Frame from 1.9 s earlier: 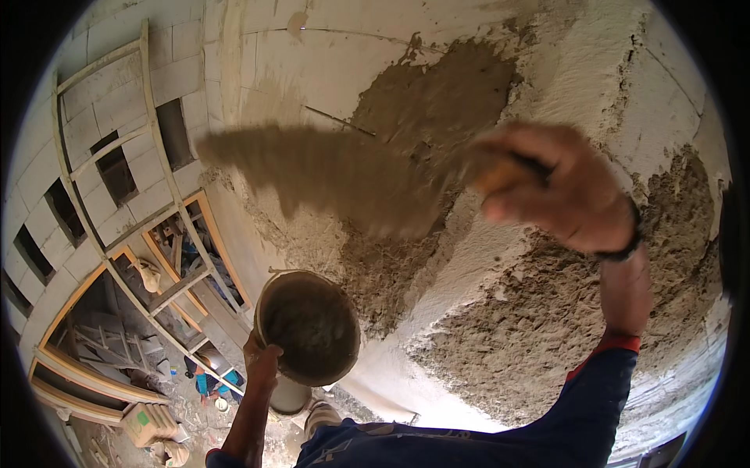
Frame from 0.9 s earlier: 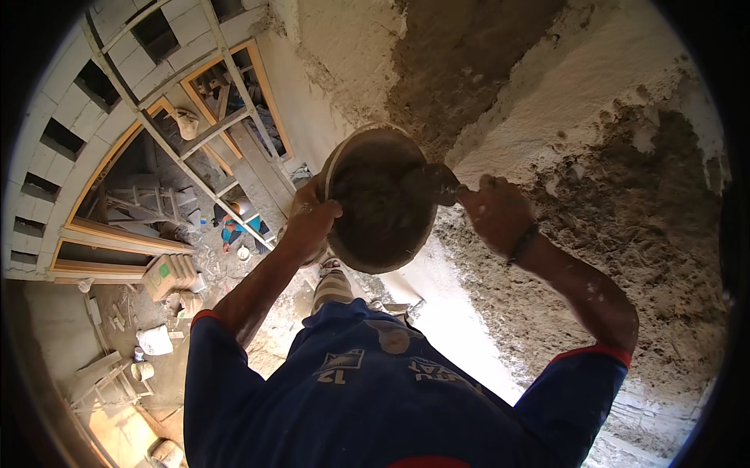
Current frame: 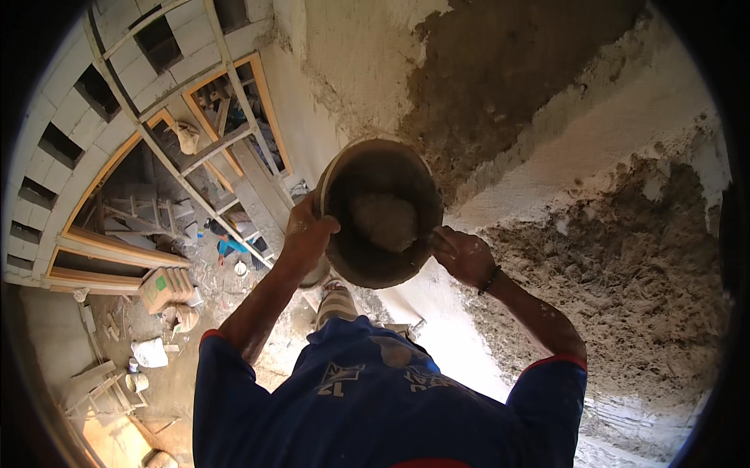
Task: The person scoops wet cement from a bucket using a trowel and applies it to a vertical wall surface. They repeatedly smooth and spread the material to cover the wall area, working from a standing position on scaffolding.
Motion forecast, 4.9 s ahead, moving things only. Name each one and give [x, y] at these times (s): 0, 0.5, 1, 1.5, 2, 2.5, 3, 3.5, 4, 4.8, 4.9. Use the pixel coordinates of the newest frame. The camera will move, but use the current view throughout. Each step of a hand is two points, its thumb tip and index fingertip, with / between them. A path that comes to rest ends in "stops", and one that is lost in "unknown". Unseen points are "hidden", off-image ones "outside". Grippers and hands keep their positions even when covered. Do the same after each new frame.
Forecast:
round cement bucket: [380, 213] [334, 191] [319, 174] [350, 165] [360, 168] [354, 152] [333, 156] [358, 182] [359, 212] [425, 247] [423, 247]
wooden-handled trowel: [398, 225] [362, 107] outside [386, 150] [369, 203] [373, 170] outside [391, 155] [403, 225] [431, 268] [437, 268]
left hand: [334, 224]/[336, 196] [293, 193]/[300, 161] [281, 189]/[286, 165] [307, 168]/[315, 143] [322, 166]/[329, 144] [307, 156]/[315, 134] [289, 165]/[296, 143] [308, 186]/[318, 159] [319, 200]/[329, 189] [386, 247]/[394, 223] [387, 246]/[394, 222]
right hand: [433, 255]/[436, 231] [461, 154]/[471, 107] outside [425, 168]/[424, 159] [393, 215]/[388, 201] [413, 197]/[412, 174] [471, 18]/outside unknown

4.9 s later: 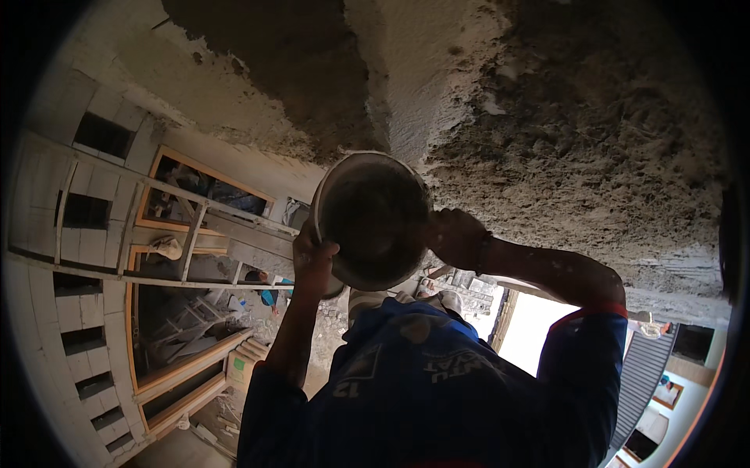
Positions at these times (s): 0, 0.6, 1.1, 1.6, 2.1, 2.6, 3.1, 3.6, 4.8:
round cement bucket: [371, 220] [368, 220] [349, 213] [304, 209] [292, 236] [335, 231] [357, 233] [357, 227] [276, 231]
wooden-handled trowel: [401, 228] [389, 238] [379, 222] [200, 99] [235, 43] outside [379, 182] [382, 231] hidden
left hand: [334, 246]/[331, 217] [331, 246]/[326, 214] [312, 254]/[301, 222] [278, 253]/[261, 222] [272, 282]/[256, 252] [306, 272]/[289, 242] [323, 266]/[305, 223] [325, 257]/[309, 213] [255, 292]/[226, 250]
right hand: [425, 239]/[411, 228] [413, 242]/[404, 229] [429, 232]/[412, 219] [367, 75]/outside unknown

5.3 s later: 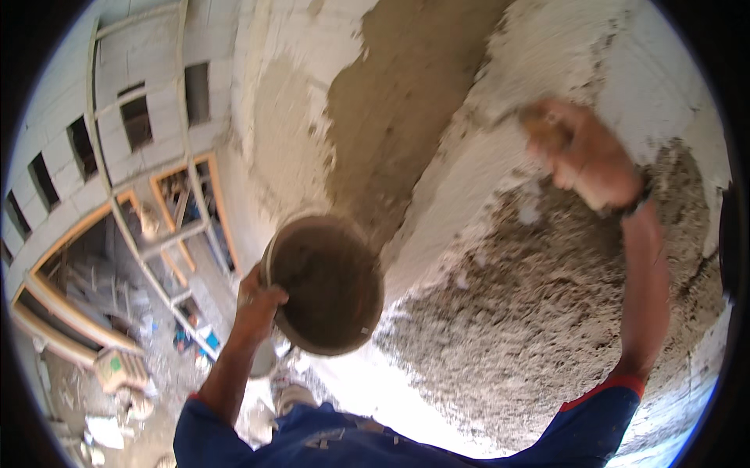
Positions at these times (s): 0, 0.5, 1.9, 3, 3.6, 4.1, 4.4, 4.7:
round cement bucket: [322, 283] [337, 292] [271, 199] [291, 211] [289, 213] [295, 211] [294, 206] [302, 211]
wooden-handled trowel: [498, 122] [358, 289] [301, 86] [335, 208] [301, 217] [318, 232] [334, 190] [335, 253]
left hand: [282, 298]/[286, 258] [304, 295]/[307, 262] [228, 216]/[234, 182] [251, 217]/[264, 189] [252, 217]/[263, 189] [257, 214]/[268, 193] [260, 212]/[269, 187] [272, 215]/[279, 184]
right hand: [527, 146]/[529, 120] [382, 289]/[379, 279] [375, 110]/[400, 81] [382, 224]/[395, 213] [326, 234]/[321, 217] [344, 250]/[344, 233] [362, 219]/[360, 204] [354, 260]/[352, 254]

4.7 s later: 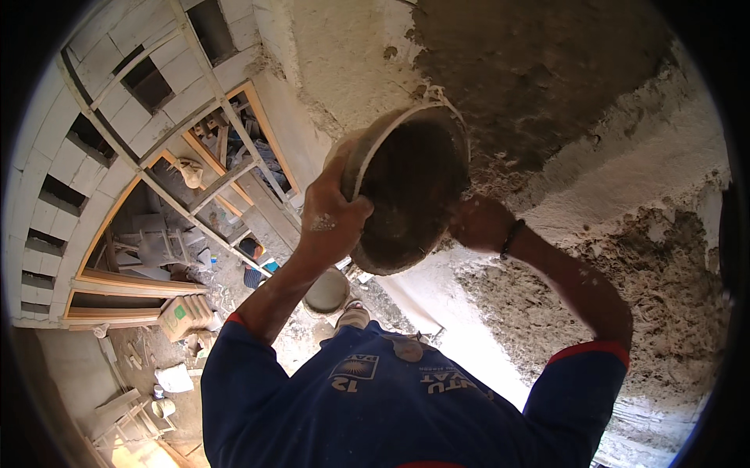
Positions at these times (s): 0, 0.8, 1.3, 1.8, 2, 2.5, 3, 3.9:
round cement bucket: [402, 188] [384, 180] [342, 153] [367, 189] [398, 200] [434, 255] [430, 259] [435, 272]
wooden-handled trowel: [428, 213] [402, 186] hidden hidden hidden [472, 247] [448, 249] [454, 245]
left hand: [362, 200]/[360, 151] [330, 205]/[329, 156] [289, 193]/[285, 139] [312, 224]/[307, 174] [344, 233]/[336, 176] [388, 283]/[381, 235] [387, 287]/[381, 238] [395, 292]/[386, 247]

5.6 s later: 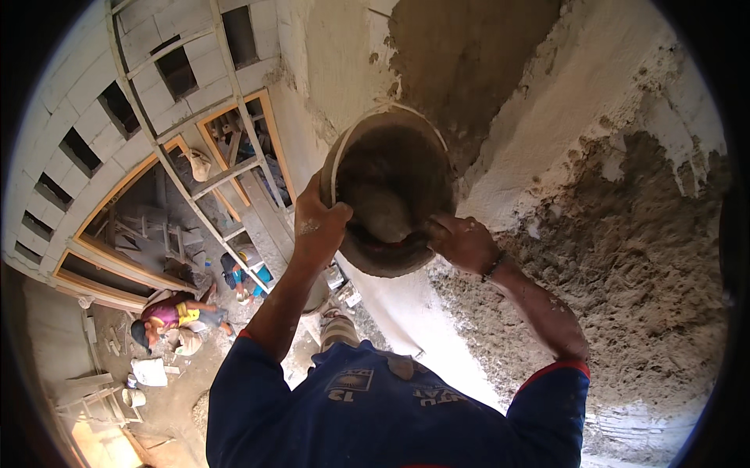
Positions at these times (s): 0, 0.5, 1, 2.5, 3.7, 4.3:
round cement bucket: [388, 192] [365, 146] [361, 155] [356, 212] [362, 228] [366, 228]
wooden-handled trowel: [393, 216] [430, 4] hidden [367, 216] [396, 226] [386, 225]
left hand: [346, 207]/[344, 172] [302, 178]/[300, 133] [305, 185]/[306, 144] [311, 245]/[303, 210] [323, 249]/[317, 213] [334, 257]/[322, 226]
right hand: [430, 249]/[428, 224] [557, 74]/[550, 26] unknown

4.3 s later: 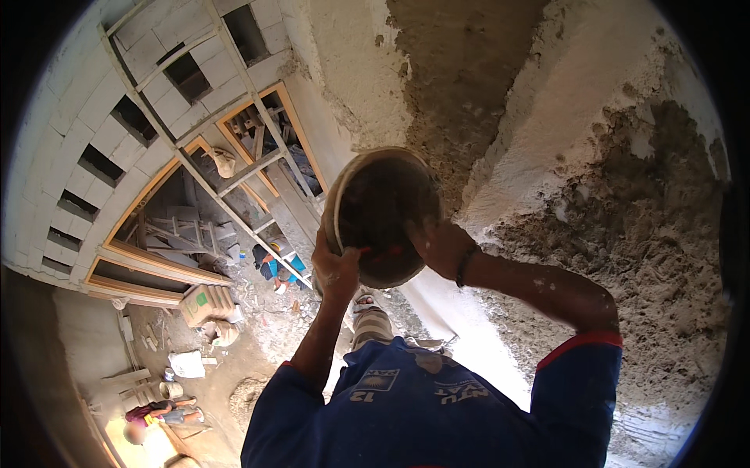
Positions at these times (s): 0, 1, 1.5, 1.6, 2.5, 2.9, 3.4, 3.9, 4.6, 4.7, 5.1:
round cement bucket: [382, 218] [387, 208] [380, 211] [377, 209] [374, 223] [360, 196] [317, 198] [323, 221] [355, 198] [359, 195] [351, 184]
wooden-handled trowel: [404, 213] [415, 215] [407, 186] [405, 193] [382, 251] [375, 210] [330, 203] [444, 73] [369, 220] [368, 211] [361, 195]
left hand: [350, 250]/[338, 219] [361, 252]/[336, 213] [362, 249]/[334, 213] [360, 247]/[334, 209] [355, 253]/[331, 220] [330, 236]/[314, 212] [298, 233]/[283, 216] [305, 251]/[294, 238] [331, 235]/[317, 218] [333, 234]/[320, 218] [318, 220]/[310, 196]
right hand: [423, 241]/[417, 224] [423, 239]/[425, 227] [430, 217]/[435, 207] [425, 219]/[436, 216] [395, 268]/[391, 251] [405, 246]/[405, 224] [382, 232]/[392, 202] [459, 105]/[469, 94] [372, 233]/[372, 229] [358, 221]/[363, 219] [365, 222]/[367, 217]

